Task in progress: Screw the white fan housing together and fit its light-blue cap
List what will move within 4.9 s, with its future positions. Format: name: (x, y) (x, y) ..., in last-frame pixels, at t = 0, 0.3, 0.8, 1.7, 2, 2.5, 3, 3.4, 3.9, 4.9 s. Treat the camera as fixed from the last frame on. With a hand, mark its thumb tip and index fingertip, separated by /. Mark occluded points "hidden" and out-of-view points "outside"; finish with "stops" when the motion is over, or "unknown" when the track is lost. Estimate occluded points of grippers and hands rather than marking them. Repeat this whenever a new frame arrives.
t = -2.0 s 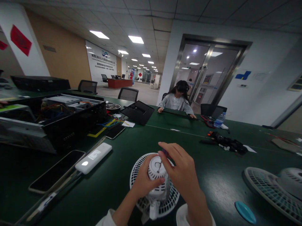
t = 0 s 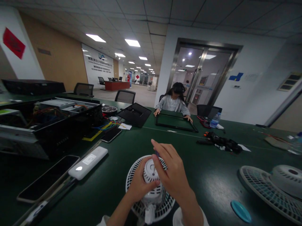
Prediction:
purple-handled screwdriver: (156, 158) (156, 158) (158, 159) (156, 157) (156, 158) (157, 157) (162, 156) stops
left hand: (159, 180)/(153, 157) (159, 179)/(153, 157) (160, 180)/(153, 158) (139, 164)/(123, 152) (136, 165)/(131, 155) (155, 181)/(154, 167) (154, 180)/(156, 171) stops
right hand: (155, 155)/(150, 143) (154, 155)/(150, 146) (159, 154)/(153, 141) (156, 157)/(150, 147) (156, 157)/(150, 147) (155, 156)/(151, 146) (162, 150)/(158, 141) (161, 152)/(157, 143) (161, 154)/(154, 142) (161, 152)/(157, 145)

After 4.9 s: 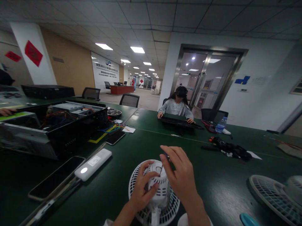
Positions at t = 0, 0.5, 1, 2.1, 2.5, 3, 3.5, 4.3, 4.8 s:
left hand: (156, 183)/(160, 176) (157, 184)/(159, 176) (157, 183)/(160, 176) (156, 183)/(159, 175) (156, 183)/(159, 176) (156, 183)/(156, 168) stops

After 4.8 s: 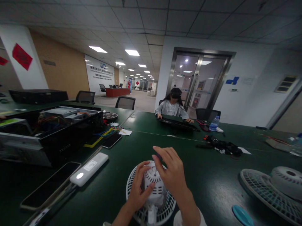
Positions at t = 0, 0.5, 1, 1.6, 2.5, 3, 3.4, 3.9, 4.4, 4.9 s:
left hand: (152, 182)/(151, 168) (152, 182)/(151, 169) (152, 183)/(151, 169) (152, 183)/(151, 169) (152, 183)/(151, 169) (152, 183)/(151, 169) (152, 183)/(151, 168) (152, 183)/(151, 169) (151, 184)/(147, 162) (160, 183)/(154, 158)
right hand: (156, 156)/(153, 148) (155, 155)/(160, 157) (161, 156)/(161, 153) (157, 157)/(160, 160) (158, 160)/(159, 160) (156, 160)/(157, 161) (158, 159)/(159, 160) (155, 164)/(159, 166) (158, 161)/(154, 157) (161, 158)/(159, 151)

